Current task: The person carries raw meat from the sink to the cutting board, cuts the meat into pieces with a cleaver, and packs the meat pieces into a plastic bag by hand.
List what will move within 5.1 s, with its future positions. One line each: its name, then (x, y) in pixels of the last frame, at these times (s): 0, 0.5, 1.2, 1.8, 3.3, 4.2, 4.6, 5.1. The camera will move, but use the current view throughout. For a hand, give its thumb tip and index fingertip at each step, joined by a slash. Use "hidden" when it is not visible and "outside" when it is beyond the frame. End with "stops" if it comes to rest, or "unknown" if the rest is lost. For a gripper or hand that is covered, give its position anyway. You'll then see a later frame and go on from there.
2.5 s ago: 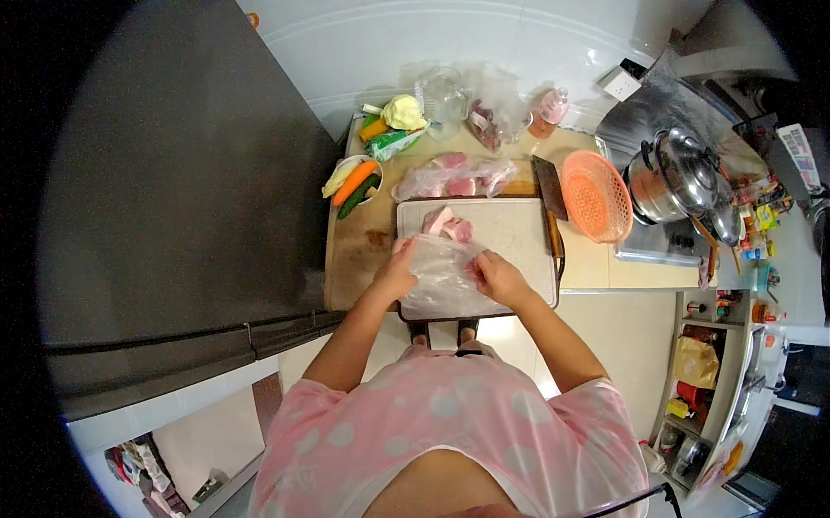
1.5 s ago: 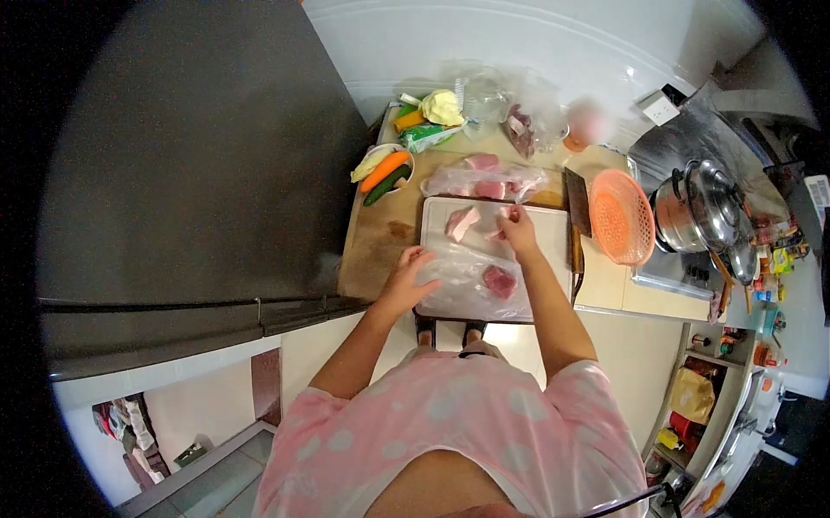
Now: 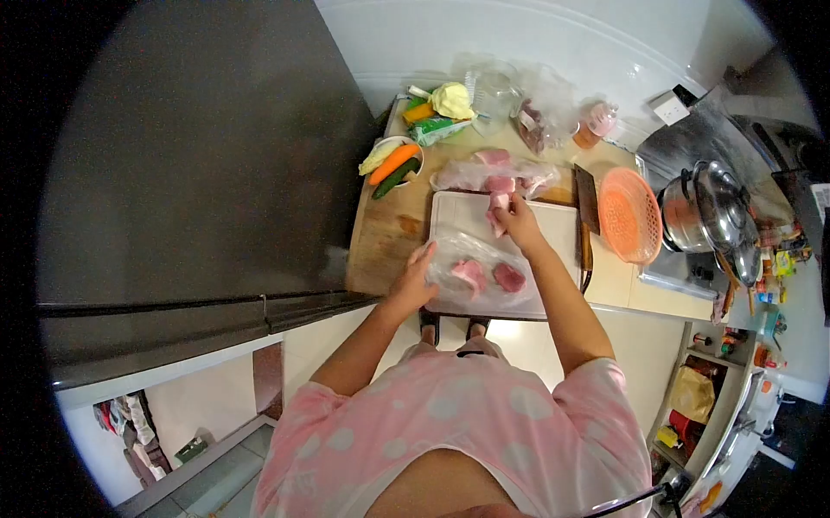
clear plastic bag: (477, 277) (475, 272) (475, 261) (484, 261) (482, 264) (479, 266) (477, 262) (483, 259)
pink meat piece with fat: (468, 275) (473, 262) (481, 243) (484, 250) (485, 242) stops
fatty pale meat piece: (498, 212) (434, 268) (453, 243) (454, 244) (458, 237) stops
left hand: (435, 284)/(432, 243) (428, 281)/(430, 239) (435, 252)/(436, 213) (440, 244)/(441, 217) (468, 288)/(477, 276) (472, 282)/(492, 266) (459, 285)/(477, 271) (484, 269)/(488, 267)
right hand: (497, 208)/(496, 196) (458, 276)/(446, 261) (482, 259)/(479, 242) (531, 258)/(539, 258) (487, 287)/(483, 276) (485, 318)/(476, 291) (483, 278)/(488, 267) (495, 283)/(508, 268)

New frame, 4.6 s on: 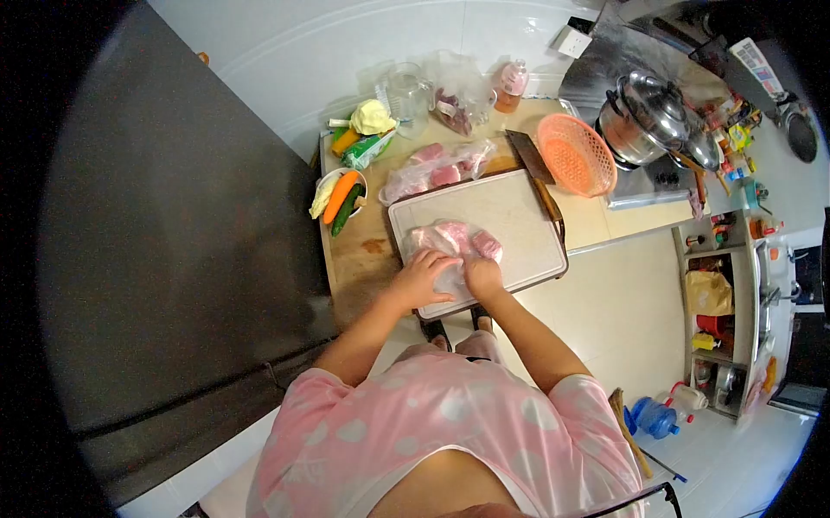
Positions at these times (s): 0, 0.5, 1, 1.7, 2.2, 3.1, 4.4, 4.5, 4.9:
lean red meat piece: (486, 245) (485, 242) (483, 245) (467, 251) (471, 249) (478, 247) stops
left hand: (444, 282)/(454, 262) (461, 259)/(464, 256) (466, 257)/(468, 246) (454, 257)/(456, 248) (440, 250)/(432, 220) (426, 214)/(421, 204) (406, 196)/(399, 186) (409, 176)/(399, 161) (425, 190)/(406, 160)
right hand: (463, 267)/(464, 256) (476, 266)/(482, 247) (474, 254)/(494, 242) (471, 283)/(467, 269) (456, 263)/(447, 237) (476, 187)/(484, 166) (494, 164)/(498, 163) (489, 156)/(493, 146) (442, 182)/(453, 148)

